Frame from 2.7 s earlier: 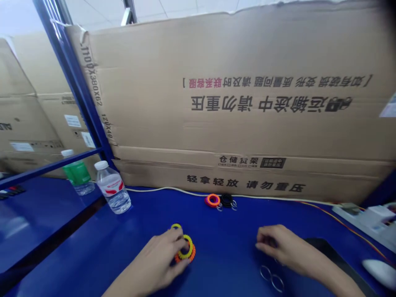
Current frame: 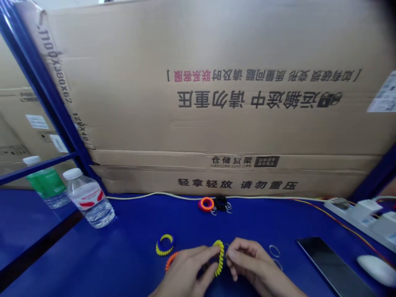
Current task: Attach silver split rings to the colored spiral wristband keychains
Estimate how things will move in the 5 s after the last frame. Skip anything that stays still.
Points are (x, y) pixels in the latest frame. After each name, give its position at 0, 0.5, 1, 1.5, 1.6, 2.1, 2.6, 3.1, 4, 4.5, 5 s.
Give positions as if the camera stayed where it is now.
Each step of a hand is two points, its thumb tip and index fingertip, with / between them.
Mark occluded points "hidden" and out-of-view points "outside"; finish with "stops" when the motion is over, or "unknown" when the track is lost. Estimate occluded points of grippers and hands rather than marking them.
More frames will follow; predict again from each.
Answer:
yellow spiral wristband: (218, 257) (219, 262) (219, 261) (217, 258) (219, 259) (221, 265) (219, 259) (209, 201) stops
orange spiral wristband: (172, 262) (172, 262) (172, 262) (172, 262) (172, 262) (172, 262) (172, 262) (172, 262) (199, 271) (214, 260) (213, 261)
silver split ring: (226, 251) (228, 253) (232, 255) (230, 256) (230, 252) (231, 257) (231, 249) (215, 206) stops
left hand: (217, 267)/(228, 252) (217, 269)/(227, 253) (217, 272)/(230, 259) (214, 269)/(227, 256) (215, 269)/(228, 255) (218, 273)/(231, 259) (220, 279)/(230, 268) (209, 207)/(214, 208) (200, 285)/(202, 277) (213, 275)/(218, 273) (213, 274)/(217, 272)
right hand: (230, 251)/(230, 261) (231, 248)/(230, 266) (233, 245)/(231, 267) (232, 250)/(232, 266) (235, 250)/(233, 261) (236, 252)/(233, 267) (233, 239)/(231, 256) (231, 243)/(229, 256) (256, 244)/(263, 251) (265, 258)/(269, 261) (271, 249)/(274, 244)

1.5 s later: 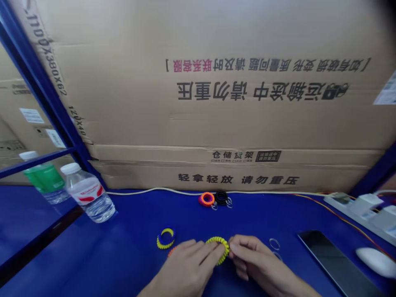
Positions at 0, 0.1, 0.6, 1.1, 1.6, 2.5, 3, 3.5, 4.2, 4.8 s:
yellow spiral wristband: (218, 251) (220, 252) (222, 258) (220, 252) (209, 196) stops
orange spiral wristband: (172, 253) (172, 253) (172, 253) (172, 253) (172, 253) (201, 266) (216, 254) (216, 255) (213, 252) (215, 251)
silver split ring: (231, 249) (231, 245) (232, 250) (232, 242) (215, 200) stops
silver split ring: (274, 243) (274, 243) (274, 243) (274, 243) (274, 243) hidden hidden (270, 238) (247, 230) (232, 240)
left hand: (215, 261)/(228, 249) (216, 262)/(229, 248) (219, 265)/(231, 252) (221, 271)/(231, 261) (210, 202)/(215, 203) (200, 277)/(203, 269) (214, 268)/(219, 266) (214, 267)/(218, 264) (215, 246)/(223, 244) (221, 255)/(221, 243)
right hand: (233, 243)/(233, 258) (236, 243)/(234, 254) (237, 245)/(234, 260) (234, 232)/(232, 249) (232, 236)/(229, 249) (257, 237)/(264, 244) (265, 251)/(269, 254) (271, 242)/(274, 238) (246, 219)/(248, 234) (233, 237)/(236, 247)

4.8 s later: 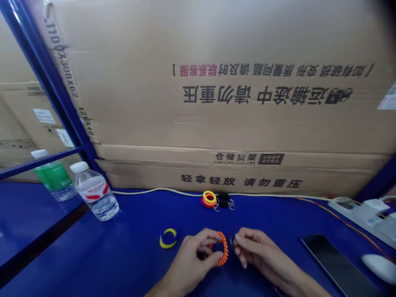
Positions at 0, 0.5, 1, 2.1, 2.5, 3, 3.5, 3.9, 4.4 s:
silver split ring: (235, 241) (234, 245) (230, 245) (230, 248) (231, 243) (233, 245) (232, 243) stops
right hand: (236, 238)/(238, 248) (233, 240)/(234, 251) (230, 255)/(232, 251) (233, 246)/(228, 253) (233, 243)/(233, 251) (234, 243)/(232, 258) (236, 240)/(234, 254) (237, 239)/(234, 250) (238, 243)/(232, 249)

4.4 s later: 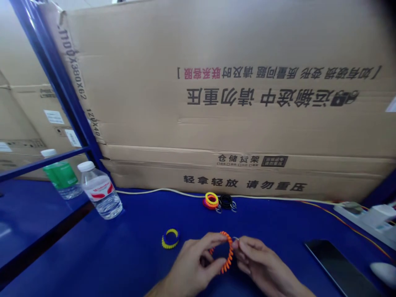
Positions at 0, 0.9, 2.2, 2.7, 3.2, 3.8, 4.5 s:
orange spiral wristband: (223, 252) (223, 253) (217, 200) (231, 202) stops
blue spiral wristband: (170, 237) (170, 237) hidden hidden (174, 235) (223, 272) (223, 253)
silver split ring: (235, 243) (234, 246) hidden (236, 209) stops
silver split ring: hidden hidden hidden hidden (268, 257) (265, 263) (238, 241)
left hand: (224, 263)/(228, 241) (221, 266)/(230, 242) (218, 203)/(221, 202) (221, 205)/(222, 204) (184, 242)/(180, 241) (232, 291)/(229, 282) (222, 258)/(229, 251)
right hand: (240, 245)/(235, 251) (237, 238)/(239, 251) (237, 242)/(238, 256) (243, 242)/(244, 255) (280, 271)/(282, 267) (267, 267)/(265, 261) (241, 238)/(242, 247)

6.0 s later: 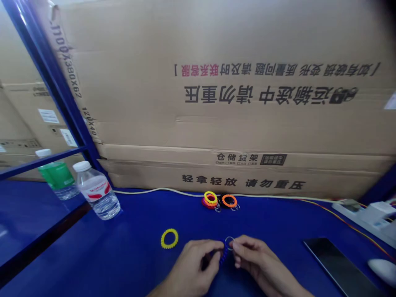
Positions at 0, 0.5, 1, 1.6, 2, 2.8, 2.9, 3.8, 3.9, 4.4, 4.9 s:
blue spiral wristband: (223, 254) (222, 251) (221, 249) (220, 249) (220, 247) (220, 244) (213, 242) (194, 202) stops
yellow spiral wristband: (170, 238) (170, 238) (170, 238) (170, 238) (170, 238) (170, 238) (170, 238) (171, 242) (171, 242) (206, 248) (210, 246)
silver split ring: (230, 243) (231, 251) (231, 249) (231, 249) (233, 248) (232, 251) (224, 252) (200, 207) stops
silver split ring: (284, 293) (284, 293) (284, 293) (284, 293) (284, 293) (284, 293) (284, 293) (284, 293) (284, 293) (283, 293) (250, 250)
left hand: (221, 256)/(230, 251) (220, 263)/(232, 256) (221, 257)/(230, 252) (221, 259)/(230, 258) (221, 260)/(230, 258) (218, 256)/(227, 255) (211, 247)/(219, 248) (185, 235)/(177, 242) (185, 243)/(178, 247) (209, 259)/(218, 258) (213, 254)/(220, 243)
right hand: (234, 245)/(233, 250) (234, 245)/(235, 256) (235, 249)/(232, 258) (236, 244)/(233, 256) (236, 247)/(235, 255) (232, 240)/(234, 256) (232, 242)/(232, 257) (249, 235)/(251, 246) (259, 245)/(262, 249) (285, 294)/(279, 284) (247, 248)/(249, 246)

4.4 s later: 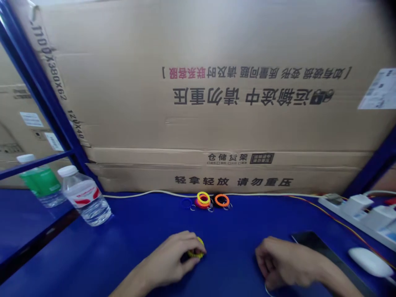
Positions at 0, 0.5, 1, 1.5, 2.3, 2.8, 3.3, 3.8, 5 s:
yellow spiral wristband: (196, 248) (200, 246) (201, 245) (204, 240) (206, 243) stops
silver split ring: (270, 287) (239, 248) (236, 243) (220, 244) (218, 246) stops
left hand: (199, 259)/(208, 258) (203, 254)/(210, 243) (206, 257)/(210, 240) (208, 252)/(211, 245) (208, 257)/(216, 250) (208, 256)/(217, 250) (208, 255)/(217, 249) (207, 256)/(217, 249) (208, 258)/(218, 254)
right hand: (273, 288)/(267, 279) (237, 246)/(240, 244) (234, 243)/(241, 249) (224, 242)/(225, 249) (222, 245)/(224, 251) (220, 256)/(222, 251) (223, 247)/(220, 254) stops

